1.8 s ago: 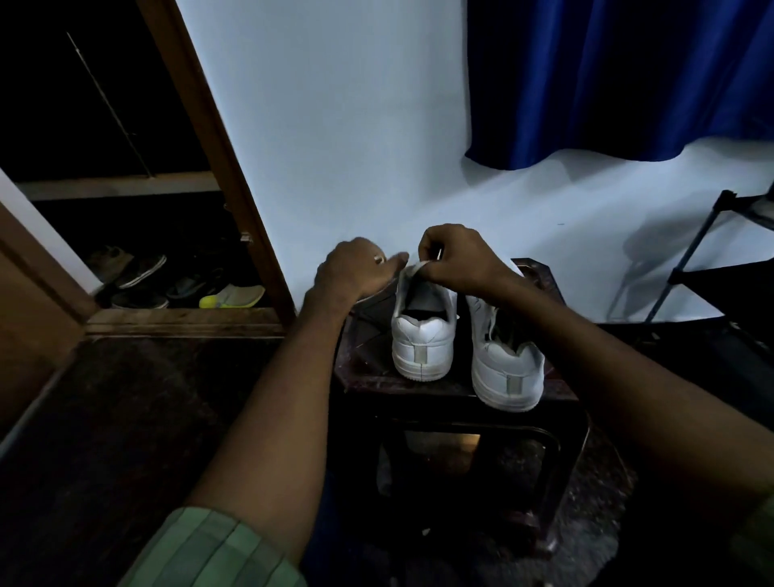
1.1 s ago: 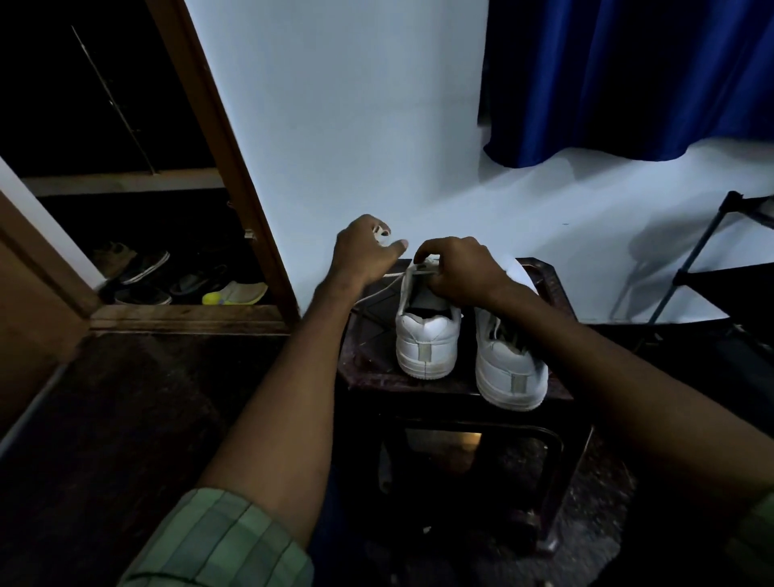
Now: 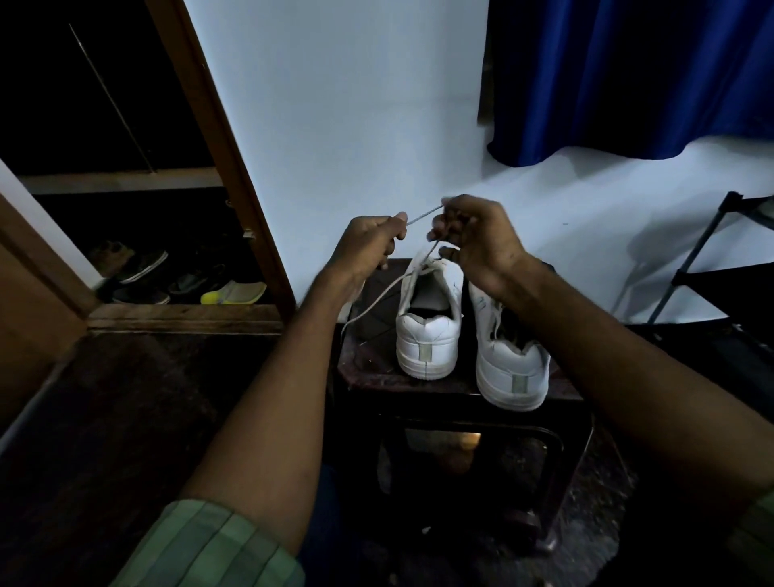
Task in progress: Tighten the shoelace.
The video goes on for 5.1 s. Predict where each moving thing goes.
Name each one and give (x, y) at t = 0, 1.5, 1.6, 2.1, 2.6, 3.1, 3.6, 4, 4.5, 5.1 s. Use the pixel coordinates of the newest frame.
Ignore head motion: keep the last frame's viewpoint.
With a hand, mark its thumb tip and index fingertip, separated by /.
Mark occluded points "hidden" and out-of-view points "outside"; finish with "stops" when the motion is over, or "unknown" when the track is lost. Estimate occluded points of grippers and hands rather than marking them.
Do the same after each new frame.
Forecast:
white shoelace: (423, 218) (440, 223) (437, 212) (450, 251) (450, 253) (453, 258) (449, 261) (439, 256) (432, 259) (431, 259)
left hand: (402, 216)/(399, 240) (407, 231)/(416, 251) (399, 232)/(409, 235) (435, 257)/(446, 257) (447, 266)/(450, 257) (454, 269)/(448, 269) (451, 281)/(448, 267) (441, 248)/(444, 253) (419, 222)/(420, 224) (413, 246)/(427, 254)
right hand: (443, 208)/(448, 217) (474, 230)/(480, 225) (450, 242)/(469, 233) (456, 274)/(456, 275) (459, 269)/(460, 277) (459, 273)/(458, 278) (462, 284)/(459, 281) (479, 267)/(473, 270) (478, 264)/(489, 268) (464, 244)/(475, 253)

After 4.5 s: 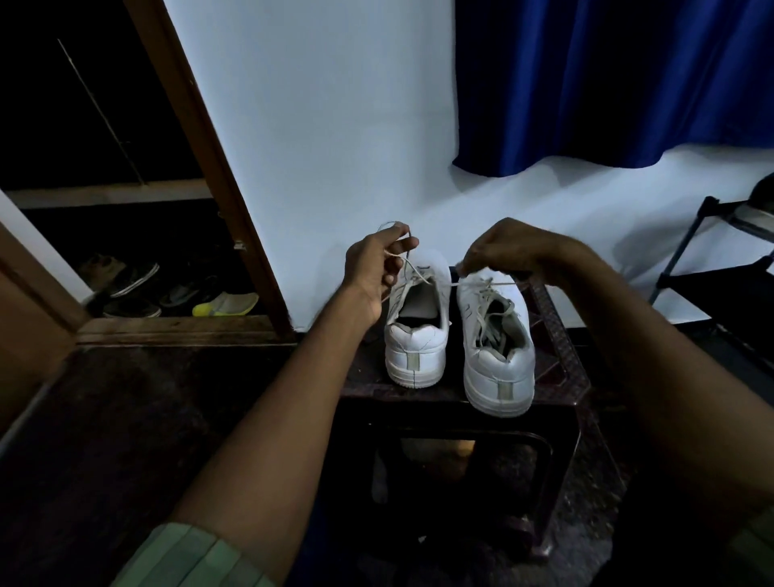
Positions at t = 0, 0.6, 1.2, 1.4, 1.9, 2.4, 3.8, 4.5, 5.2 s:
left hand: (403, 233)/(405, 235) (399, 256)/(412, 263) (410, 259)/(381, 295) (401, 278)/(374, 290) (420, 265)/(426, 266) (417, 271)/(407, 276) (411, 268)/(409, 271) (413, 271)/(415, 273) (413, 262)/(409, 270)
right hand: (462, 272)/(474, 276) (449, 253)/(459, 262) (458, 234)/(471, 244) (434, 270)/(442, 271) (444, 274)/(431, 271) (435, 265)/(432, 265) (439, 270)/(439, 266) (436, 268)/(433, 271) (439, 267)/(441, 266)

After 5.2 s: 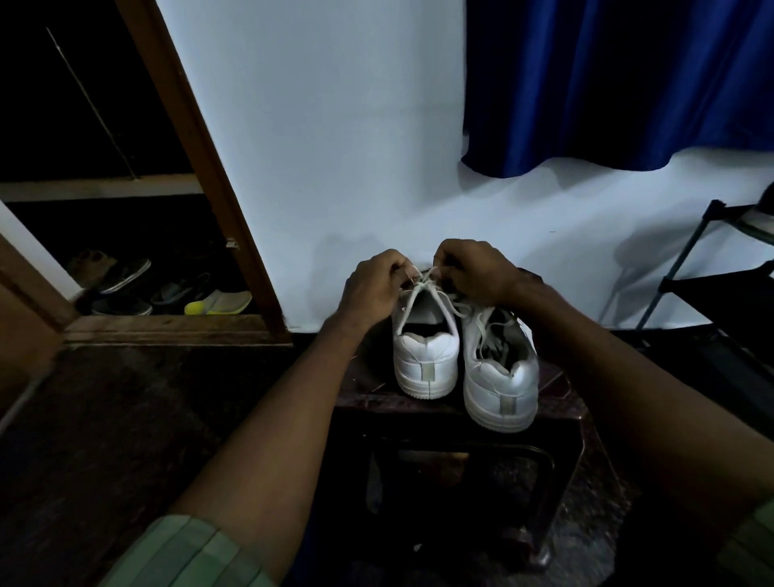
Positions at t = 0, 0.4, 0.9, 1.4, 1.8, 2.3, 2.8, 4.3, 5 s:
white shoelace: (424, 280) (424, 282) (422, 282) (422, 282) (421, 282) (420, 281) (422, 281) (426, 276) (431, 245)
left hand: (412, 266)/(408, 274) (410, 290)/(415, 287) (411, 281)/(412, 280) (406, 275)/(408, 282) (410, 280)/(392, 306) (398, 279)/(398, 303) (384, 257)/(385, 265) (374, 240)/(358, 262) (412, 219)/(405, 254)
right hand: (439, 272)/(441, 270) (439, 286)/(432, 287) (436, 288)/(435, 287) (444, 277)/(438, 278) (445, 301)/(451, 308) (439, 291)/(450, 303) (451, 245)/(453, 255) (446, 231)/(476, 256) (421, 230)/(437, 220)

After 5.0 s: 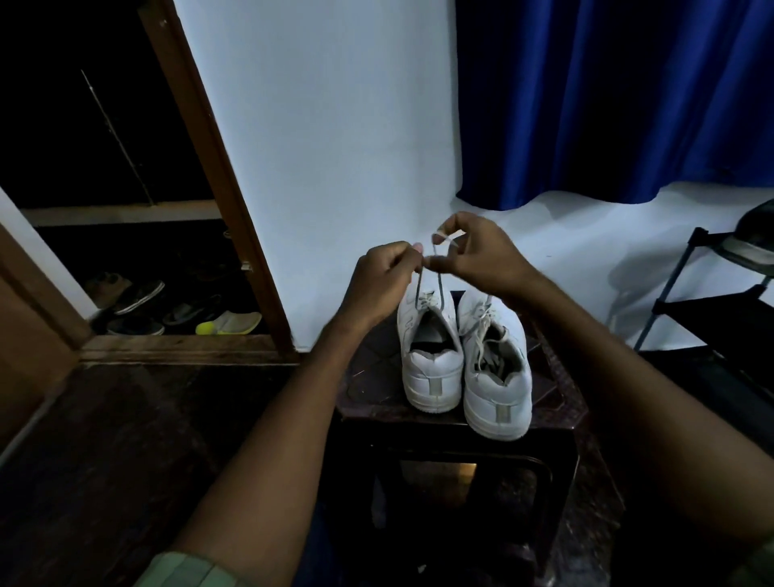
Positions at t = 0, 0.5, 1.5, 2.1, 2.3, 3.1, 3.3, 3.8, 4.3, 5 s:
white shoelace: (433, 269) (432, 275) (437, 188) (435, 112) (428, 121) (433, 119) (432, 114) (429, 95) stops
left hand: (416, 246)/(410, 277) (429, 228)/(422, 259) (432, 52)/(413, 100) outside outside outside outside outside outside outside
right hand: (424, 255)/(438, 247) (424, 249)/(428, 264) (444, 34)/(436, 52) outside outside outside outside outside outside outside

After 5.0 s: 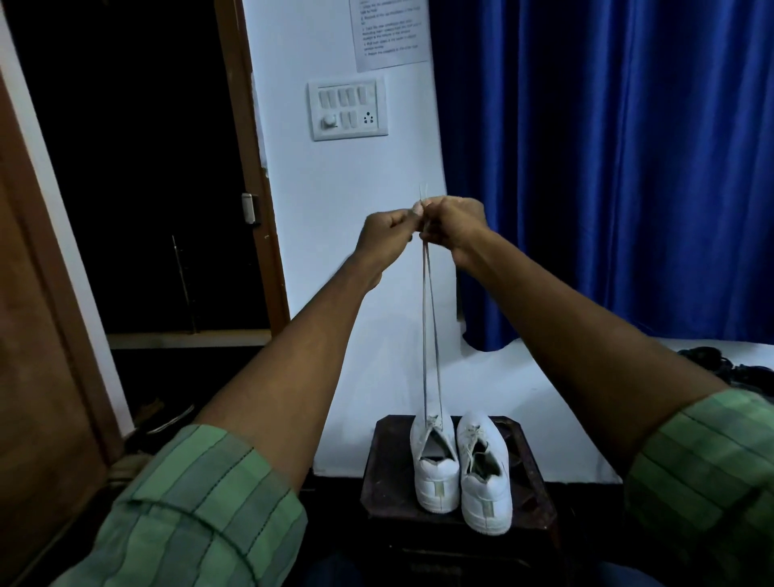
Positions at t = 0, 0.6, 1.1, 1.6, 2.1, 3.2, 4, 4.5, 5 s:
white sneaker: (434, 460) (434, 460) (434, 460) (434, 460) (434, 460) (427, 461) (423, 478) (426, 480) (427, 472)
white shoelace: (429, 315) (427, 302) (415, 365) (426, 369) (426, 376) (428, 435) (430, 445) (429, 446) (421, 434)
left hand: (420, 207)/(426, 228) (428, 304)/(438, 322) (419, 326)/(429, 336) (430, 355)/(430, 369) (419, 350)/(419, 354) (425, 438)/(429, 430) (419, 442)/(409, 432) (423, 460)/(431, 450) (421, 445)/(418, 439)
right hand: (425, 220)/(416, 216) (426, 209)/(416, 200) (427, 315)/(442, 330) (468, 342)/(462, 341) (434, 392)/(431, 390) (427, 415)/(421, 429) (439, 442)/(445, 435) (446, 455)/(439, 454) (441, 455)/(431, 450)

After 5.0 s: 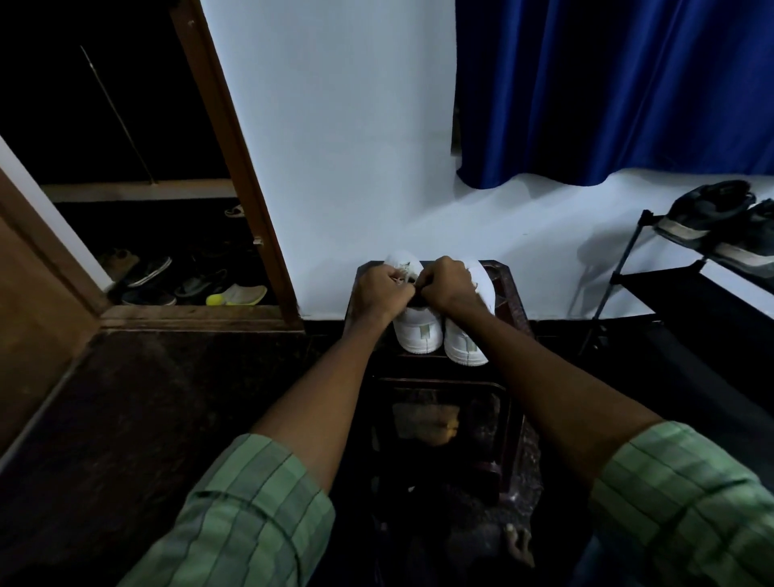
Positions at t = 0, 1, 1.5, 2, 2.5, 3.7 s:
white sneaker: (415, 309) (422, 313) (428, 314) (570, 259) outside outside
white sneaker: (467, 320) (475, 304) (484, 312) (655, 268) outside outside
white shoelace: (406, 276) (422, 282) (428, 281) (570, 229) outside outside
left hand: (406, 287)/(403, 281) (415, 303)/(417, 297) (427, 291)/(422, 306) (549, 243)/(557, 268) outside outside
right hand: (427, 297)/(417, 292) (420, 342)/(434, 314) (441, 331)/(447, 318) (573, 280)/(586, 270) outside outside

